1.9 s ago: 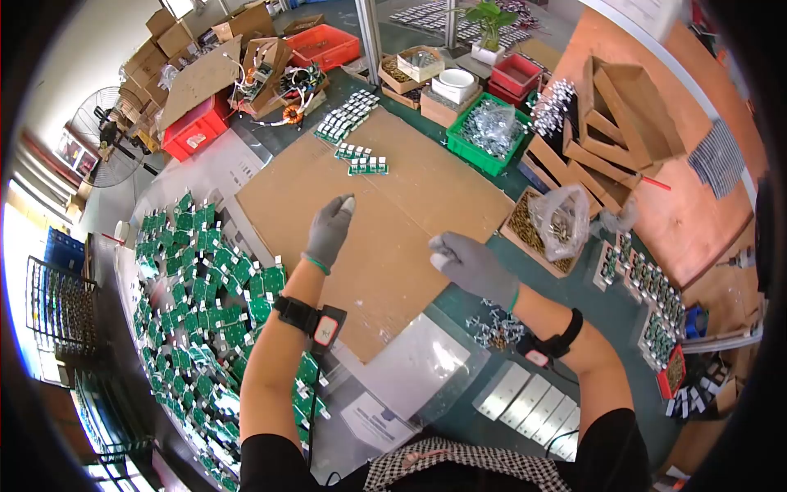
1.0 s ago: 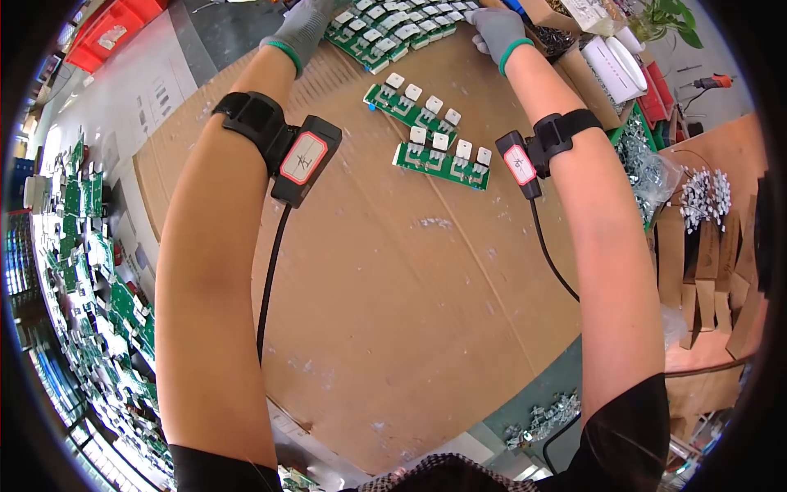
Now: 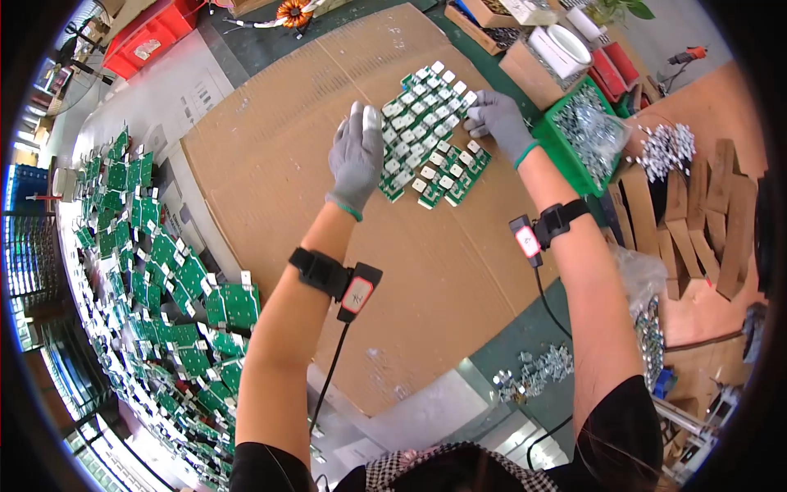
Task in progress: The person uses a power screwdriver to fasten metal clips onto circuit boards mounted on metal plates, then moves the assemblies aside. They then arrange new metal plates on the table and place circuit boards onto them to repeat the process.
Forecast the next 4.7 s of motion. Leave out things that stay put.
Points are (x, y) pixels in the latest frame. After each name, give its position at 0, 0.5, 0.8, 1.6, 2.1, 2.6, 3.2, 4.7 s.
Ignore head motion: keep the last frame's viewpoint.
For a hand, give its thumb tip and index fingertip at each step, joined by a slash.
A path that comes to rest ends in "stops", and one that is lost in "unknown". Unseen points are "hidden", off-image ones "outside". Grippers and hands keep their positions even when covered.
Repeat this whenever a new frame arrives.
green circuit board: (437, 176) (471, 353) (469, 359) (476, 368) (407, 431) (401, 459) (553, 473) (557, 486)
green circuit board: (467, 173) (492, 345) (486, 344) (493, 343) (479, 361) (471, 343) (568, 471) (555, 478)
green circuit board: (387, 182) (414, 384) (409, 393) (409, 393) (409, 393) (409, 393) hidden hidden
green circuit board: (397, 160) (422, 360) (414, 370) stops
green circuit board: (406, 143) (432, 341) (422, 352) stops
green circuit board: (414, 127) (441, 323) (433, 336) stops
green circuit board: (423, 113) (450, 311) (443, 320) stops
green circuit board: (432, 100) (456, 295) (449, 302) stops
bunch of green circuit boards: (443, 85) (464, 277) (456, 282) stops
left hand: (373, 116)/(358, 104) (401, 361)/(383, 333) (371, 393)/(353, 357) (489, 423)/(487, 412) (395, 465)/(392, 459) (387, 479)/(389, 470) (574, 480)/(581, 471) (576, 485)/(580, 481)
right hand: (469, 111)/(465, 106) (501, 290)/(498, 278) (510, 329)/(498, 320) (527, 349)/(525, 338) (493, 394)/(497, 380) (504, 372)/(506, 365) outside outside

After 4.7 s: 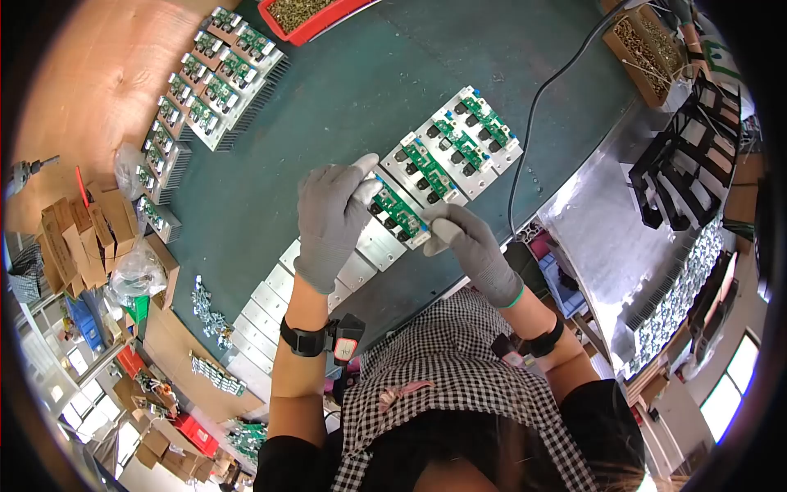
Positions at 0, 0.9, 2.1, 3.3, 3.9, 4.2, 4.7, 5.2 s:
green circuit board: (397, 212) (427, 166) stops
green circuit board: hidden hidden (237, 411) (312, 280) (368, 223) stops
green circuit board: (231, 385) (231, 385) (231, 385) (427, 245) (430, 218) (360, 266) (325, 257) (335, 247)
left hand: (373, 182)/(371, 160) (326, 212)/(320, 184) (244, 421)/(240, 421) (280, 265)/(277, 248) (336, 205)/(337, 191) (312, 256)/(312, 233) (294, 242)/(290, 231) (308, 231)/(305, 219)
right hand: (441, 223)/(427, 219) (405, 248)/(393, 229) (226, 401)/(229, 396) (449, 285)/(453, 286) (453, 261)/(450, 256) (402, 284)/(393, 297) (394, 268)/(380, 277) (402, 266)/(390, 271)

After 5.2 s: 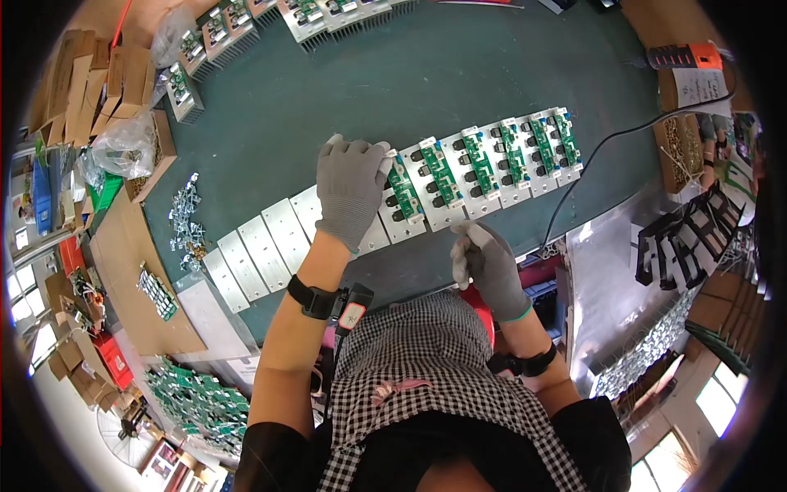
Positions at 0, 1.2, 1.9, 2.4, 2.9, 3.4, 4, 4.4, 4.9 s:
green circuit board: hidden (170, 323) (169, 365) (180, 323) (363, 209) (366, 203) (360, 200) stops
green circuit board: (162, 302) (162, 302) (165, 304) (176, 262) (489, 201) (444, 196) (324, 217) (331, 220) (333, 217)
left hand: (384, 159)/(383, 146) (172, 341)/(162, 341) (158, 377)/(154, 377) (156, 332)/(150, 330) (319, 192)/(324, 180) (339, 176)/(344, 160) (294, 199)/(292, 182) (306, 199)/(308, 183) (204, 240)/(199, 225)
right hand: (477, 227)/(455, 230) (167, 315)/(174, 313) (173, 304)/(171, 293) (194, 268)/(205, 277) (518, 238)/(498, 250) (484, 225)/(469, 245) (384, 236)/(368, 238) (413, 230)/(395, 228) (260, 278)/(252, 271)

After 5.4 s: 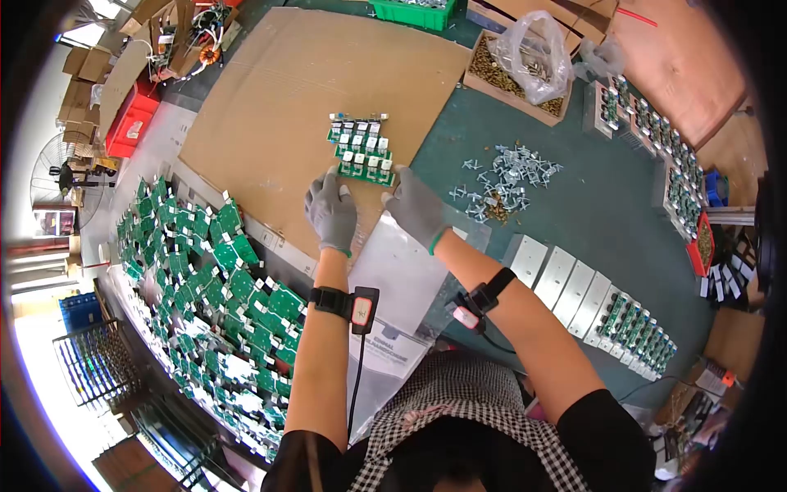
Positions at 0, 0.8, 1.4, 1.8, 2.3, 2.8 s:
green circuit board: (365, 170) (325, 221) (605, 314) (603, 310) stops
green circuit board: (362, 148) (374, 157) (664, 327) (653, 343) (621, 322) (597, 301)
left hand: (345, 188)/(333, 170) (303, 236)/(282, 222) (606, 287)/(619, 280) (610, 287)/(615, 285) (649, 311)/(656, 291) (606, 275)/(614, 270)
right hand: (390, 191)/(399, 173) (390, 181)/(403, 174) (647, 351)/(645, 348) (644, 365)/(638, 361) (624, 350)/(612, 350) (604, 335)/(582, 336)

